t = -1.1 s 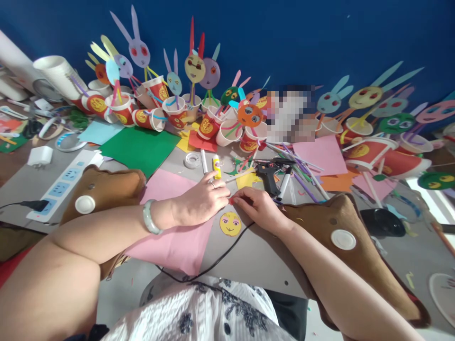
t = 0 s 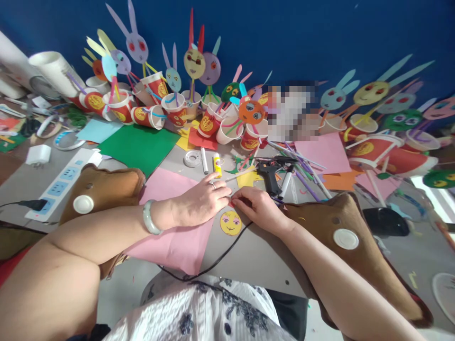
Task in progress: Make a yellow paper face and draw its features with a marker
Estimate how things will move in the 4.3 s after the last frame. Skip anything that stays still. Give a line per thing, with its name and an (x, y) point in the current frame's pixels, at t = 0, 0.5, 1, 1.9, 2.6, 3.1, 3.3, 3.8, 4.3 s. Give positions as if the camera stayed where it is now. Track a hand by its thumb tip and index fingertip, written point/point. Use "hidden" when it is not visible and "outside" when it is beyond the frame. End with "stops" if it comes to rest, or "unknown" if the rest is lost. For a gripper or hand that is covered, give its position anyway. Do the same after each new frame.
left hand: (224, 204)/(225, 207) (232, 191)/(238, 199) (233, 196)/(236, 193) (224, 212)/(226, 208) (225, 215)/(226, 210) (223, 217)/(222, 214) (223, 216)/(224, 213) (226, 216)/(228, 210) (227, 218)/(232, 207)

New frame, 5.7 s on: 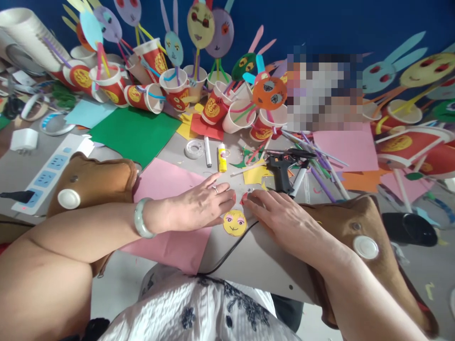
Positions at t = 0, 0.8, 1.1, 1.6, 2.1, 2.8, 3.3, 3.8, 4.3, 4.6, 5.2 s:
left hand: (226, 215)/(232, 203) (223, 221)/(235, 203) (224, 224)/(234, 205) (225, 223)/(237, 202) (224, 222)/(234, 202) (229, 222)/(234, 205) (226, 223)/(235, 205) (226, 223)/(235, 205) (226, 223)/(236, 205) (226, 224)/(237, 205) (230, 224)/(234, 203)
right hand: (259, 210)/(243, 202) (264, 209)/(240, 200) (263, 209)/(240, 200) (260, 207)/(240, 200) (261, 207)/(239, 201) (259, 207)/(239, 200) (258, 206)/(239, 200) (261, 209)/(237, 202) (259, 210)/(233, 201) stops

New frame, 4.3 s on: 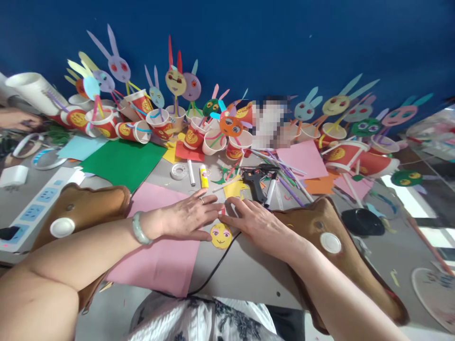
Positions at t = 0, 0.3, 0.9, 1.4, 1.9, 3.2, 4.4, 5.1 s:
yellow glue stick: (203, 177) (203, 177) (203, 177) (203, 177) (203, 177) (203, 177) (203, 177) (228, 162)
left hand: (213, 236)/(220, 218) (212, 237)/(221, 218) (215, 237)/(218, 216) (210, 207)/(224, 206) (207, 206)/(227, 207) stops
right hand: (241, 220)/(217, 214) (239, 221)/(216, 215) (243, 219)/(217, 215) (244, 218)/(218, 216) (243, 218)/(218, 215) (254, 188)/(256, 184) (224, 196)/(215, 194) (223, 165)/(224, 160)

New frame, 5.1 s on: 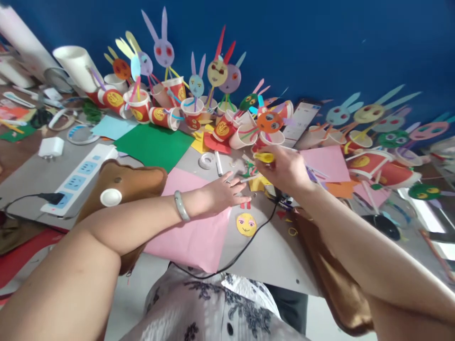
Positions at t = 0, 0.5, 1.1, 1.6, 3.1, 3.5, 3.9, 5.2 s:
yellow glue stick: (264, 157) (267, 207) (257, 209) (257, 208) (259, 207) (258, 204) (258, 205) (296, 150)
left hand: (229, 198)/(249, 198) (226, 198)/(249, 200) (227, 197)/(251, 200) (230, 198)/(250, 200) (236, 196)/(241, 195) (239, 198)/(238, 199) (232, 199)/(235, 199) (231, 197)/(236, 199)
right hand: (257, 160)/(257, 156) (256, 206)/(259, 203) (249, 210)/(249, 205) (248, 208)/(249, 206) (252, 209)/(252, 203) (251, 206)/(252, 201) (252, 206)/(253, 202) (286, 163)/(289, 147)

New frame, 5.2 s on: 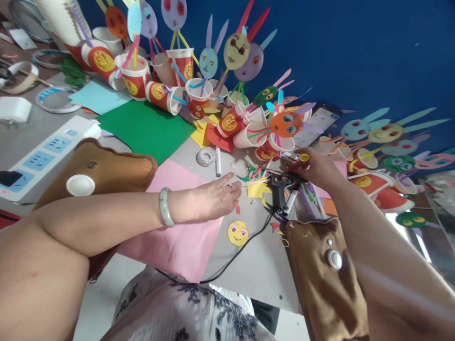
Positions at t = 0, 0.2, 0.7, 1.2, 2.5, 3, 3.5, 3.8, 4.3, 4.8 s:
yellow glue stick: (302, 158) (302, 158) (304, 157) hidden (264, 204) (264, 204) (264, 204) (272, 211) (258, 216) (255, 217)

